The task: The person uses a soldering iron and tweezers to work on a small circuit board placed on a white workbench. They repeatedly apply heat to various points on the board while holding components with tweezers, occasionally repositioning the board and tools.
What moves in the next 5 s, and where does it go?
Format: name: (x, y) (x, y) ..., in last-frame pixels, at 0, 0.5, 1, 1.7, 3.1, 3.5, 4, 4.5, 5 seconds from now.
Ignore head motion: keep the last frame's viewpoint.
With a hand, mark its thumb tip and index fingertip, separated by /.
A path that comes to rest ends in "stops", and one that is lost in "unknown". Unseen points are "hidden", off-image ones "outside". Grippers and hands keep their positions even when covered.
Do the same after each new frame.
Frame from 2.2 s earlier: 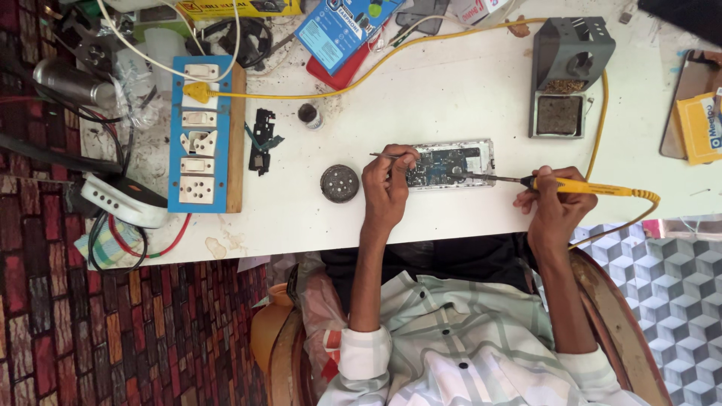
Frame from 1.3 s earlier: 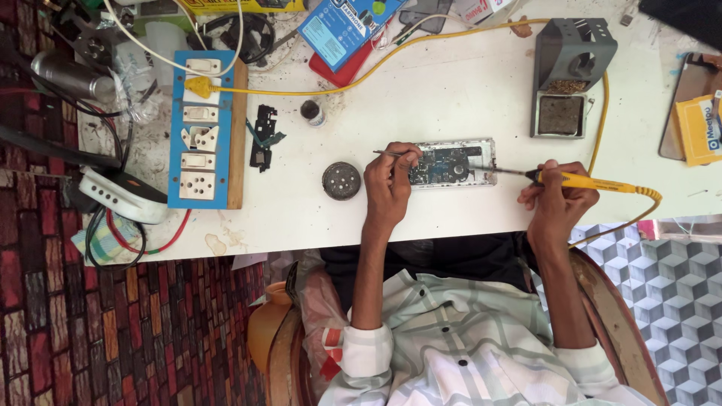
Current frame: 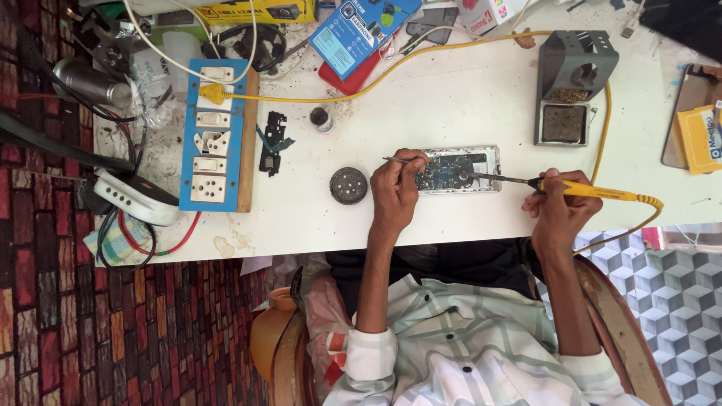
left hand: (418, 156)/(426, 160) (419, 156)/(427, 162) (418, 157)/(426, 161) (416, 158)/(423, 168) (418, 158)/(423, 166) (416, 158)/(425, 161) (418, 158)/(425, 164) (417, 160)/(416, 176) (417, 161)/(417, 175)

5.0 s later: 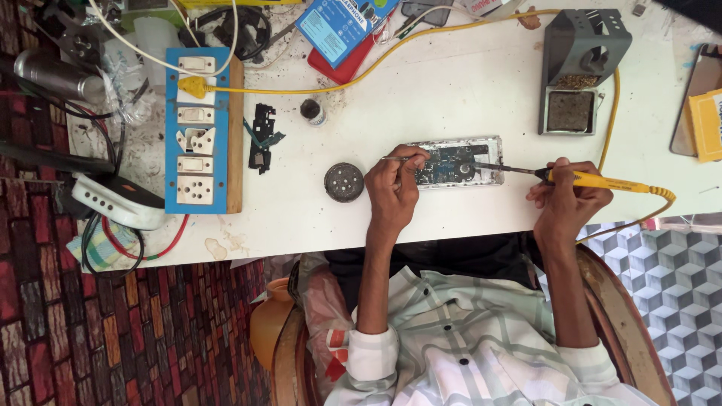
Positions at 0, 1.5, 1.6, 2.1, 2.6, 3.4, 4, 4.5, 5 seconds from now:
yellow soldering iron: (574, 178) (573, 183) (574, 184) (572, 182) (573, 179) (586, 187) (595, 181) stops
metal tweezers: (400, 159) (398, 159) (399, 160) (397, 159) (398, 158) (397, 158) (452, 177) (473, 189) (471, 185)
left hand: (416, 154)/(417, 169) (414, 154)/(417, 167) (413, 157)/(417, 170) (415, 154)/(420, 162) (415, 153)/(424, 156) (412, 152)/(421, 156) (463, 193)/(458, 175) (467, 198)/(461, 170) (460, 195)/(460, 175)
right hand: (562, 159)/(553, 175) (563, 165)/(556, 182) (561, 163)/(553, 180) (560, 163)/(552, 178) (559, 161)/(551, 175) (577, 167)/(577, 183) (594, 161)/(583, 174) stops

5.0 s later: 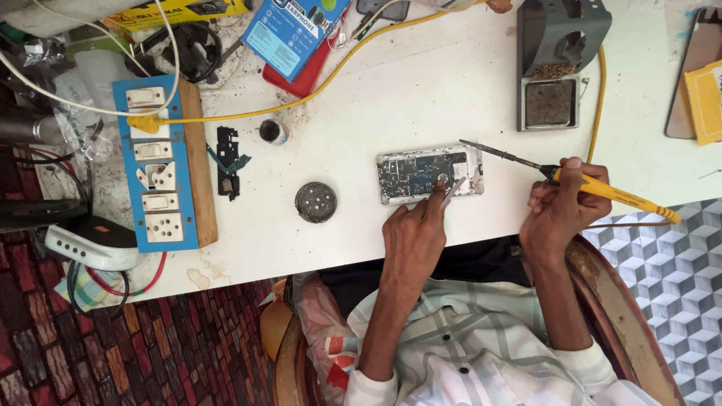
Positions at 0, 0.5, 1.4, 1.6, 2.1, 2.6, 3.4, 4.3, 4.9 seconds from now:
yellow soldering iron: (579, 182) (580, 179) (579, 175) (578, 176) (594, 180) (592, 180) (584, 176) (557, 176) (561, 175)
metal tweezers: (451, 193) (454, 193) (416, 285) (399, 282) (405, 156) (400, 184) (265, 340) (305, 192) (342, 180)
opened phone with exposed circuit board: (430, 174) (430, 174) (430, 174) (430, 174) (440, 164) (388, 172) (381, 184) (386, 182) (411, 172)
left hand: (439, 204)/(438, 183) (442, 204)/(439, 183) (445, 272)/(442, 279) (403, 263)/(408, 281) (422, 169)/(404, 144) (422, 196)/(399, 218) (271, 321)/(289, 326) (301, 184)/(326, 184) (338, 175)/(362, 166)
right hand: (576, 160)/(568, 173) (579, 158)/(569, 173) (570, 153)/(562, 167) (569, 155)/(558, 166) (595, 160)/(582, 172) (592, 158)/(583, 175) (584, 153)/(576, 168) (540, 157)/(542, 173) (547, 155)/(547, 173)

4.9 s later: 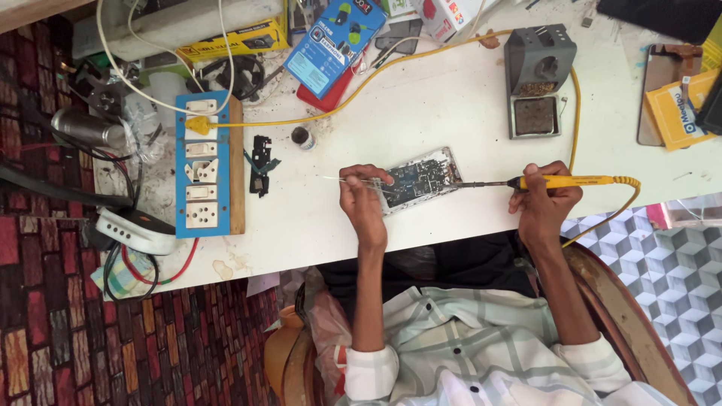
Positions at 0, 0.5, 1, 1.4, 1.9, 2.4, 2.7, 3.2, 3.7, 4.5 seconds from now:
metal tweezers: (357, 182) (377, 174) (406, 178) (399, 180) stops
left hand: (353, 176)/(373, 171) (384, 172)/(396, 170) (412, 178)/(420, 187) (403, 178)/(411, 182) (401, 183)/(414, 178) (404, 180)/(415, 178) (403, 180)/(414, 184) (405, 177)/(418, 179) (403, 175)/(418, 176) (407, 173)/(423, 180)

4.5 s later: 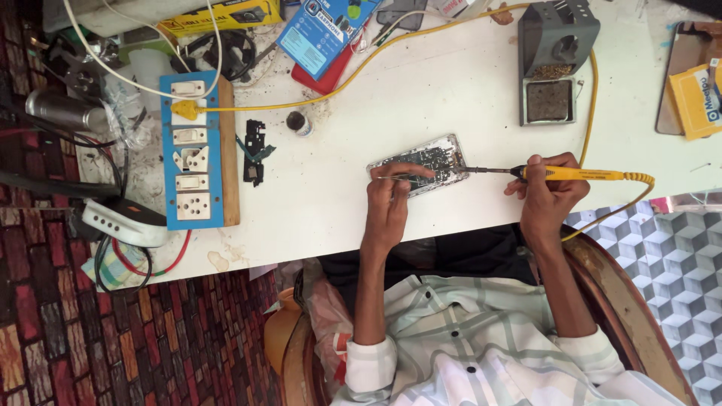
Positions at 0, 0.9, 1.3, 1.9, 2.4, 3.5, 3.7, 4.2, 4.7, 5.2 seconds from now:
yellow soldering iron: (549, 174) (551, 176) (553, 180) (556, 177) (559, 175) (565, 168) stops
metal tweezers: (397, 177) (394, 179) (405, 160) (399, 157) (401, 165) (387, 156) (390, 153) (400, 144) (379, 145) (405, 167)
left hand: (409, 168)/(427, 174) (407, 172)/(418, 188) (410, 156)/(427, 159) (405, 152)/(418, 152) (405, 158)/(416, 164) (382, 147)/(400, 153) (400, 149)/(414, 153) (408, 141)/(422, 141) (379, 139)/(393, 139) (413, 163)/(421, 166)
right hand: (536, 156)/(538, 169) (533, 161)/(536, 172) (541, 161)/(542, 174) (545, 158)/(544, 171) (550, 156)/(548, 168) (557, 148)/(553, 165) (564, 151)/(557, 165) (558, 151)/(559, 167) stops

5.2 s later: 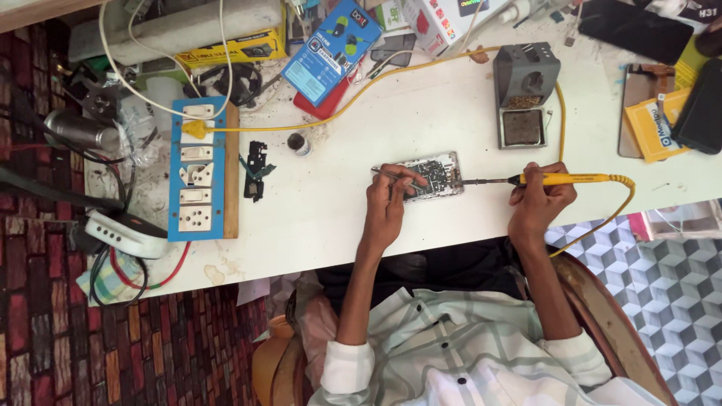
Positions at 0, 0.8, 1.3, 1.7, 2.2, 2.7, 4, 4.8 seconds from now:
left hand: (404, 175)/(411, 178) (397, 178)/(407, 182) (399, 176)/(403, 183) (403, 180)/(407, 184) (395, 175)/(403, 178) (394, 177)/(399, 183) (398, 177)/(405, 185) (399, 181)/(401, 191)

